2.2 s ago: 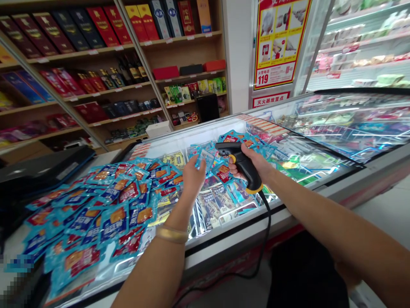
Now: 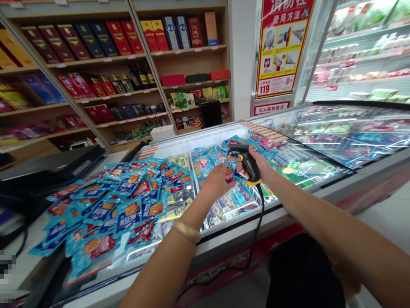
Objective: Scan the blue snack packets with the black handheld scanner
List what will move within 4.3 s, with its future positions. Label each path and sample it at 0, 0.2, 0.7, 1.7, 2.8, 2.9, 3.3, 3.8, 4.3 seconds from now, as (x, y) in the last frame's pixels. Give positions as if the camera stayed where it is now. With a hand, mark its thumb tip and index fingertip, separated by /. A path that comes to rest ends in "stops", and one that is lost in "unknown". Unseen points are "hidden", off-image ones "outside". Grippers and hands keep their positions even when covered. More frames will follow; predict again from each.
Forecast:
black handheld barcode scanner: (247, 160) (247, 160) (247, 161) (245, 167) (201, 169) (219, 162) (266, 157) stops
blue snack packet with red label: (229, 174) (226, 174) (221, 170) (210, 161) hidden hidden hidden hidden hidden
blue snack packet: hidden hidden hidden hidden hidden hidden (243, 171) (242, 175) (228, 166)
right hand: (248, 147)/(241, 156) (248, 145)/(240, 155) (247, 146)/(239, 158) (241, 151)/(236, 163) (202, 152)/(192, 165) (215, 148)/(206, 161) (267, 143)/(257, 153) stops

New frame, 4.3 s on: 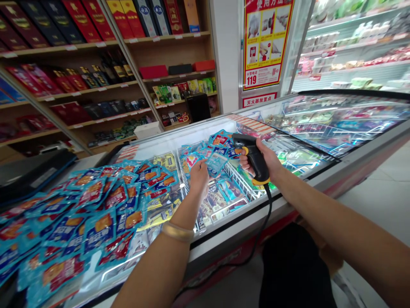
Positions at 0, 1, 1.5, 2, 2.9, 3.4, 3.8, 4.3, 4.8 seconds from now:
black handheld barcode scanner: (254, 154) (250, 159) (182, 169) (192, 170) (276, 154) (273, 158) (270, 162) (270, 163) (210, 161)
blue snack packet: (215, 163) (209, 157) (106, 174) hidden hidden hidden hidden hidden hidden
blue snack packet: hidden hidden hidden hidden (250, 168) (244, 170) (226, 155) (229, 153) (117, 157)
left hand: (205, 163)/(209, 159) (209, 159)/(204, 150) (117, 180)/(119, 167) (124, 181)/(116, 168) (255, 182)/(253, 170) (245, 177)/(235, 162) (223, 162)/(223, 158) (226, 163)/(226, 160) (118, 166)/(121, 152)
right hand: (256, 138)/(246, 150) (248, 141)/(240, 156) (182, 151)/(172, 167) (191, 153)/(181, 169) (281, 139)/(266, 148) (276, 141)/(262, 152) (270, 143)/(260, 157) (268, 144)/(260, 158) (210, 141)/(200, 157)

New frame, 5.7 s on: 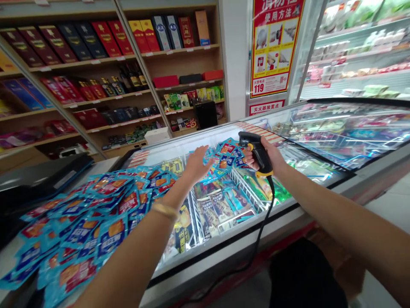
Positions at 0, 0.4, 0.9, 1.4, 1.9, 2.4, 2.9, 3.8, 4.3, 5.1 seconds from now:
black handheld barcode scanner: (259, 150) (267, 147) (270, 155) (264, 162) (260, 170) (261, 171) (262, 173) (258, 181) (202, 185) (262, 163)
blue snack packet: hidden (221, 166) (225, 191) (231, 187) (227, 186) (219, 179) (206, 175) (201, 167) (126, 169) hidden
left hand: (213, 159)/(208, 147) (238, 145)/(231, 138) (247, 166)/(240, 156) (240, 193)/(221, 168) (226, 195)/(221, 177) (217, 187)/(217, 174) (202, 167)/(210, 169) (196, 163)/(205, 160) (137, 174)/(130, 164) (227, 173)/(215, 157)
right hand: (260, 137)/(251, 146) (272, 136)/(263, 143) (272, 142)/(262, 152) (268, 145)/(257, 158) (263, 154)/(252, 167) (264, 154)/(253, 167) (264, 155)/(252, 171) (253, 161)/(248, 178) (200, 164)/(192, 183) (263, 146)/(252, 160)

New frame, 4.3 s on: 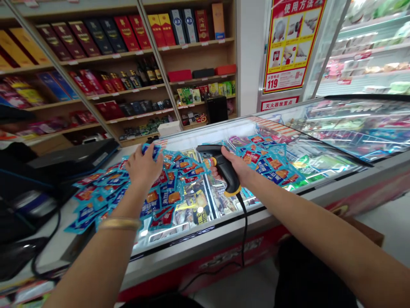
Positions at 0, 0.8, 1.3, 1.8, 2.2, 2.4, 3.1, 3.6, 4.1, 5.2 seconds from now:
black handheld barcode scanner: (223, 165) (278, 150) (283, 154) (281, 166) (281, 165) (275, 160) (206, 170) (265, 150) (282, 156) (278, 158)
blue snack packet: hidden hidden (241, 155) (230, 149) (232, 148) (220, 141) (138, 164) hidden hidden hidden
blue snack packet with red label: (250, 158) (250, 158) (250, 158) (250, 158) (250, 158) (250, 158) (250, 158) (250, 158) (247, 162) (229, 146)
left hand: (163, 155)/(156, 146) (243, 158)/(232, 144) (246, 155)/(244, 150) (223, 145)/(233, 145) (224, 144)/(234, 144) (215, 140)/(223, 140) (144, 162)/(143, 162) (223, 150)/(215, 138) (249, 165)/(244, 156) (222, 145)/(228, 145)
right hand: (221, 147)/(214, 162) (280, 134)/(270, 146) (286, 137)/(273, 151) (276, 146)/(269, 162) (276, 145)/(270, 160) (272, 140)/(263, 157) (203, 152)/(195, 165) (268, 135)/(257, 146) (285, 139)/(274, 151) (278, 139)/(268, 154)

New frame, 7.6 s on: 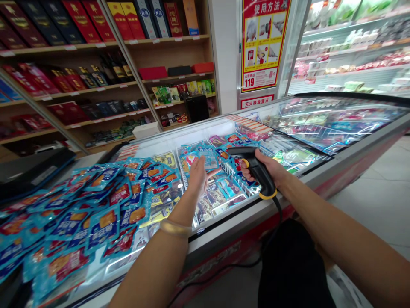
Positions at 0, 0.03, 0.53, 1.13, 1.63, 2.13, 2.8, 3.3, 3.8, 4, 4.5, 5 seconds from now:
black handheld barcode scanner: (256, 168) (256, 169) (256, 168) (186, 168) (186, 168) (271, 150) (271, 156) (270, 165) (268, 155) (233, 157) (182, 178) (243, 150)
blue snack packet with red label: (208, 159) (208, 159) (205, 159) (96, 161) hidden hidden hidden hidden hidden hidden hidden hidden
blue snack packet: hidden hidden hidden hidden hidden (232, 162) (225, 155) (227, 154) (207, 142) (152, 139) (95, 175) hidden
left hand: (203, 155)/(204, 154) (203, 154)/(204, 154) (202, 154)/(201, 154) (106, 161)/(101, 155) (108, 165)/(100, 154) (242, 169)/(239, 150) (225, 149)/(228, 153) (220, 147)/(228, 151) (204, 139)/(211, 142) (152, 141)/(156, 136) (113, 175)/(107, 169) (203, 159)/(194, 143)
right hand: (252, 148)/(245, 164) (251, 149)/(245, 165) (250, 149)/(246, 165) (184, 149)/(174, 166) (186, 150)/(176, 165) (276, 135)/(264, 146) (275, 138)/(262, 152) (268, 145)/(259, 162) (272, 136)/(258, 154) (236, 136)/(224, 154) (179, 161)/(168, 176) (247, 131)/(234, 147)

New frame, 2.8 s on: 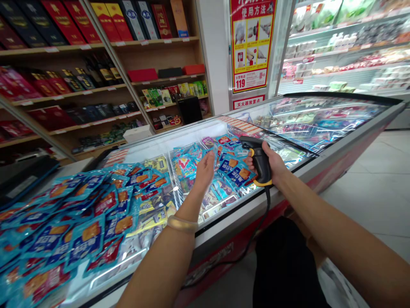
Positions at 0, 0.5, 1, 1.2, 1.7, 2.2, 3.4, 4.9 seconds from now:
black handheld barcode scanner: (259, 157) (258, 166) (256, 157) (222, 159) (171, 183) (232, 152) (260, 158) (171, 178)
blue snack packet: (215, 157) (217, 157) (196, 145) (138, 144) (79, 184) hidden hidden hidden
blue snack packet: hidden hidden hidden hidden hidden hidden (219, 157) (90, 184)
left hand: (215, 152)/(218, 155) (210, 150)/(218, 153) (192, 143)/(201, 145) (138, 147)/(143, 142) (98, 184)/(92, 177) (193, 163)/(183, 147) (215, 159)/(212, 171) (108, 188)/(101, 177)
right hand: (263, 139)/(251, 153) (255, 147)/(247, 163) (259, 138)/(246, 156) (223, 139)/(213, 157) (168, 166)/(157, 182) (235, 134)/(223, 150) (262, 140)/(251, 157) (168, 161)/(158, 178)

